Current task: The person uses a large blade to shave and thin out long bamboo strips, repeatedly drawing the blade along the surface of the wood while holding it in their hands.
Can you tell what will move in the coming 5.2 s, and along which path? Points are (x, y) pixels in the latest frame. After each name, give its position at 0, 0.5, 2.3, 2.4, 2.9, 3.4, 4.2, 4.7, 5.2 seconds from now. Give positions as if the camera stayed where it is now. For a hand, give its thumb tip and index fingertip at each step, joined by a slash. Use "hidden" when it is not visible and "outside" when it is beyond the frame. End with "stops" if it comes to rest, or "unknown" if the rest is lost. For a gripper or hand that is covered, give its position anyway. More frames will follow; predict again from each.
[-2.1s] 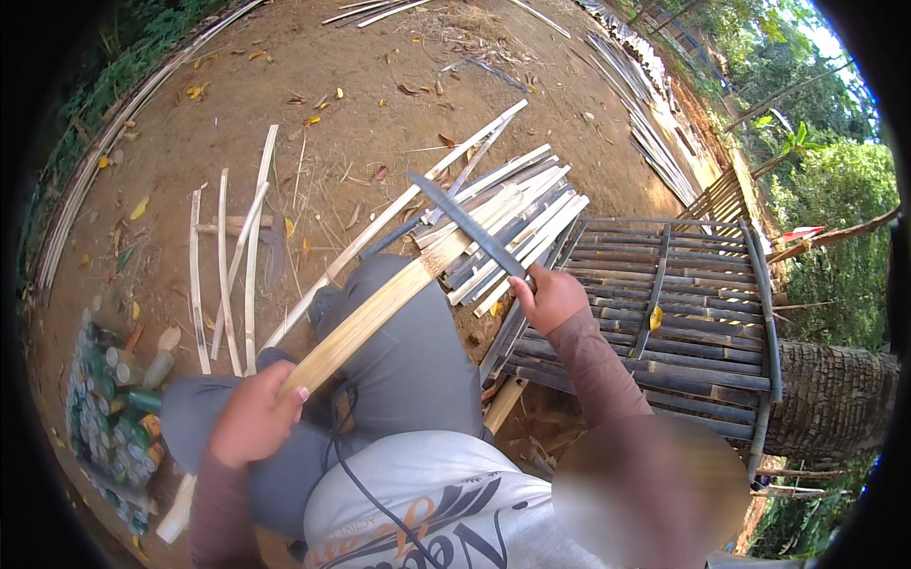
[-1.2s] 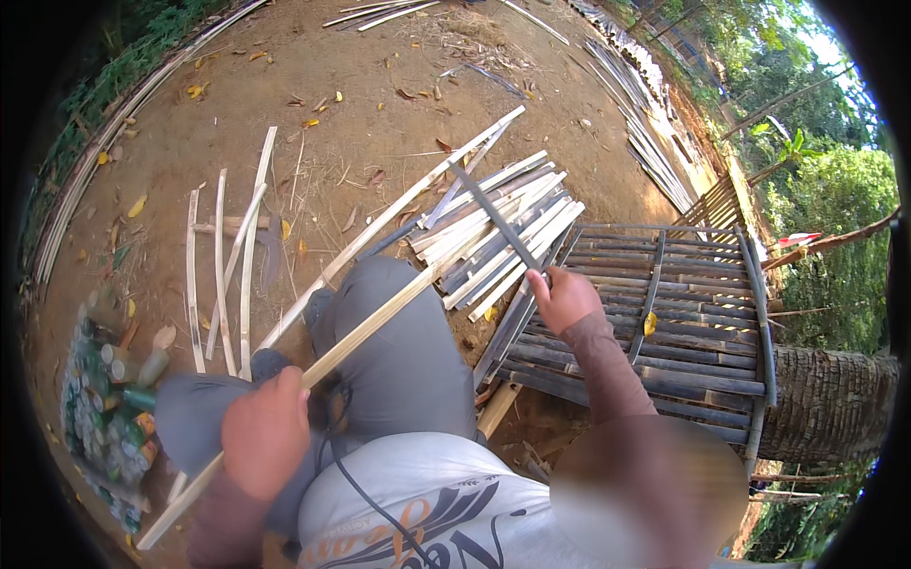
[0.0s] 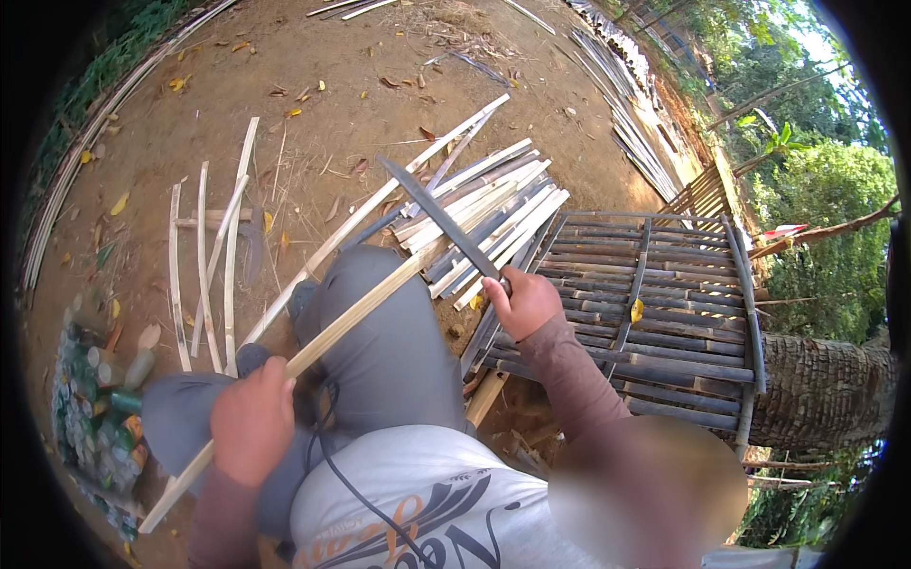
long dark machete: (450, 229) (510, 195) (431, 265) (510, 213) (496, 213) (468, 223) (457, 240) (491, 237) (554, 232)
wide pale bamboo strip: (350, 317) (356, 314) (346, 326) (352, 322) (350, 319) (348, 320) (349, 323) (358, 332) (348, 338)
left hand: (288, 386)/(278, 383) (292, 384)/(281, 379) (279, 401)/(282, 364) (286, 394)/(285, 365) (294, 386)/(276, 387) (292, 385)/(273, 388) (297, 390)/(279, 386) (300, 401)/(280, 370) (311, 395)/(286, 373)
right hand: (493, 273)/(512, 284) (516, 250)/(526, 265) (501, 300)/(519, 307) (525, 275)/(538, 287) (523, 269)/(532, 282) (508, 273)/(520, 285) (505, 278)/(522, 288) (517, 285)/(533, 296) (567, 273)/(577, 291)

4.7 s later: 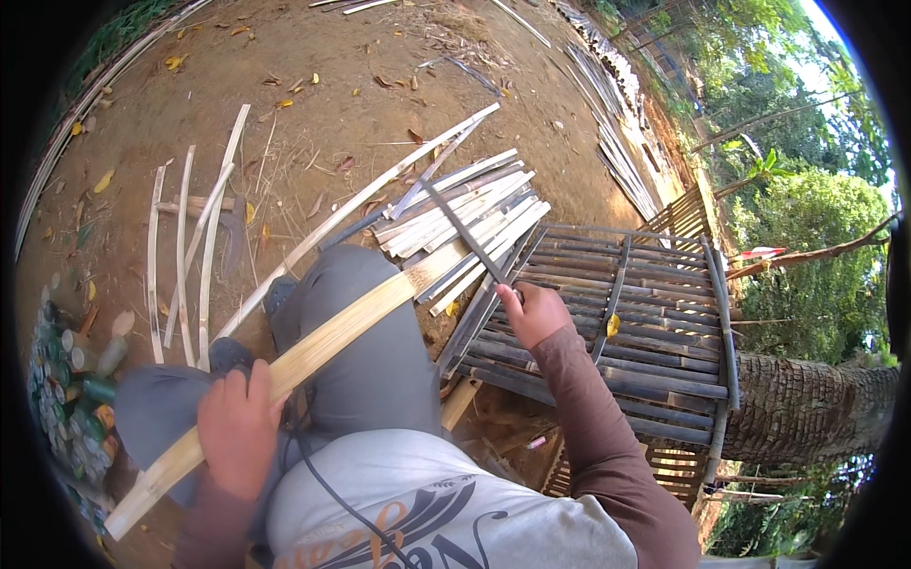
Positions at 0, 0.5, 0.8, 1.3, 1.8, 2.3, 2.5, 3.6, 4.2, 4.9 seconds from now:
long dark machete: (473, 243) (535, 241) (492, 298) (466, 292) (474, 271) (479, 250) (408, 271) (396, 251) (464, 203) (458, 200)
wide pale bamboo strip: (336, 333) (326, 338) (311, 329) (305, 332) (310, 332) (310, 331) (314, 335) (323, 332) (330, 326) (327, 333)
left hand: (275, 401)/(256, 368) (286, 396)/(261, 372) (288, 393)/(260, 381) (285, 390)/(257, 378) (285, 391)/(258, 381) (286, 386)/(259, 377) (289, 390)/(262, 382) (290, 397)/(262, 390) stops
right hand: (496, 292)/(511, 304) (545, 283)/(555, 301) (521, 365)/(532, 369) (505, 340)/(519, 350) (505, 319)/(516, 332) (495, 306)/(507, 314) (468, 313)/(482, 318) (451, 288)/(468, 295) (491, 243)/(462, 276) (483, 230)/(449, 259)

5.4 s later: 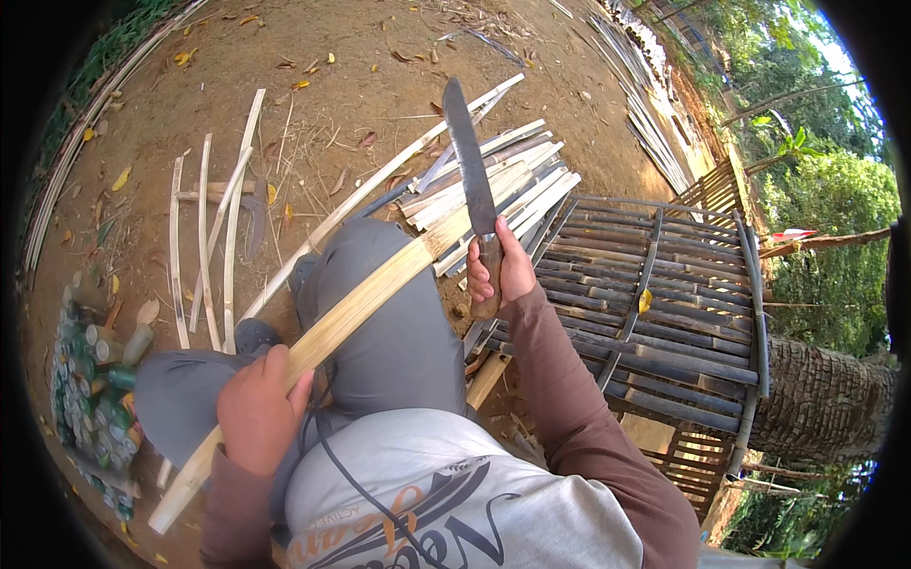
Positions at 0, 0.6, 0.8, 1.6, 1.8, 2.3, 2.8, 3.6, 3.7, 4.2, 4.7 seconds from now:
long dark machete: (475, 182) (444, 250) (505, 200) (488, 200) (529, 211) (536, 271) (550, 277) (552, 232) (491, 247) (434, 225) (508, 195)
wide pale bamboo strip: (346, 313) (352, 311) (354, 310) (346, 315) (349, 321) (347, 326) (349, 331) (343, 330) (348, 327) (339, 329) (342, 334)
right hand: (507, 214)/(477, 252) (497, 294)/(516, 293) (522, 259)/(539, 272) (516, 257)/(529, 267) (539, 257)/(548, 271) (561, 324)/(575, 337) (575, 330)/(594, 345) (561, 286)/(567, 299) (525, 303)/(538, 310) (483, 265)/(498, 274) (510, 246)/(517, 259)

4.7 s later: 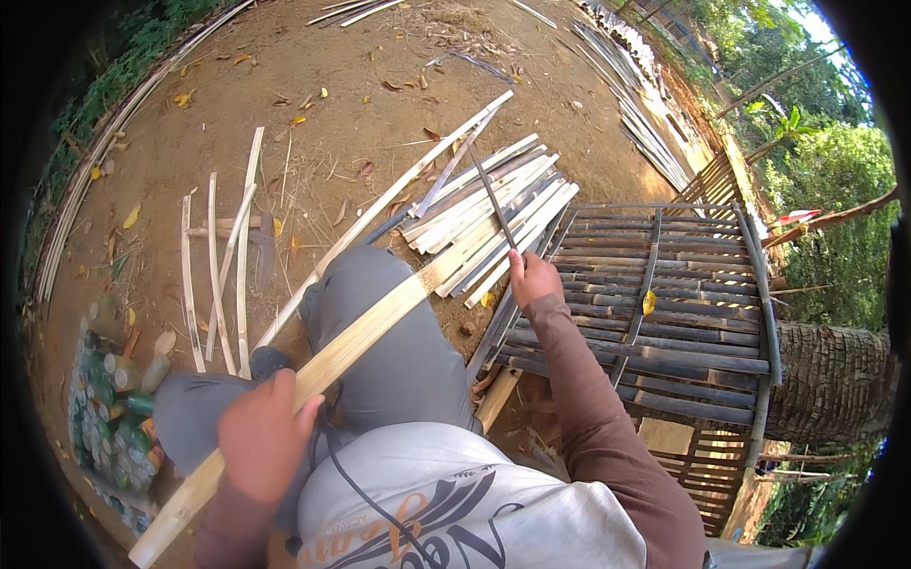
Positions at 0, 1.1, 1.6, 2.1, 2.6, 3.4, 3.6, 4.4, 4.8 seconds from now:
long dark machete: (497, 209) (538, 183) (358, 107) (512, 124) (516, 192) (569, 148) (521, 184) (388, 295) (392, 294)
wide pale bamboo strip: (343, 350) (260, 256) hidden (223, 258) (307, 335) (383, 303) (387, 295) (413, 273) (415, 272)
left hand: (317, 404)/(288, 396) (261, 293)/(226, 282) unknown
right hand: (502, 258)/(512, 270) (522, 234)/(515, 252) (346, 216)/(363, 234) (426, 177)/(438, 186) (475, 197)/(485, 205) (532, 169)/(530, 179) (510, 258)/(515, 265) (436, 332)/(461, 325) (446, 327)/(474, 326)

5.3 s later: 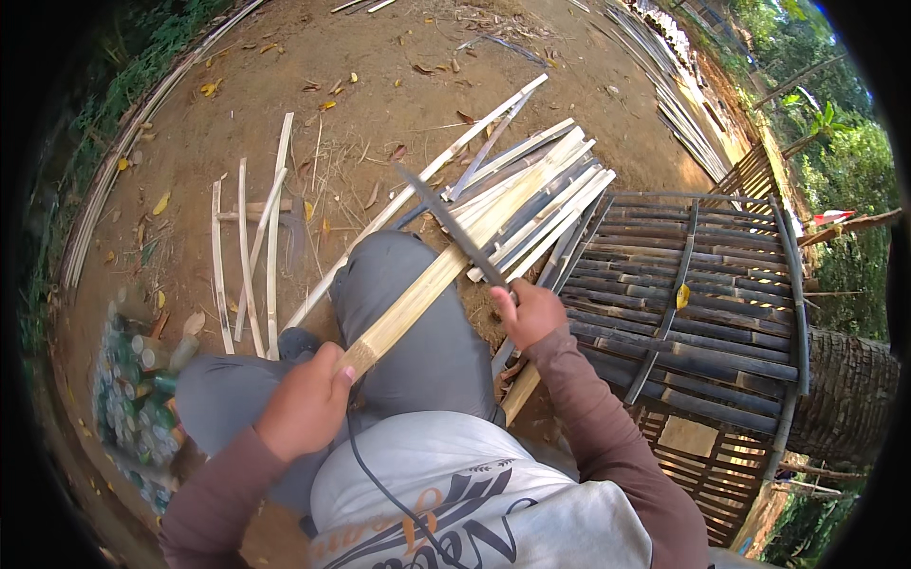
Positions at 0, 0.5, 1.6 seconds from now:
long dark machete: (460, 236) (462, 223) (414, 268)
left hand: (347, 368)/(338, 372) (346, 371)/(339, 374) (320, 401)/(315, 403)
right hand: (487, 295)/(510, 304) (486, 281)/(508, 289) (469, 302)/(491, 305)

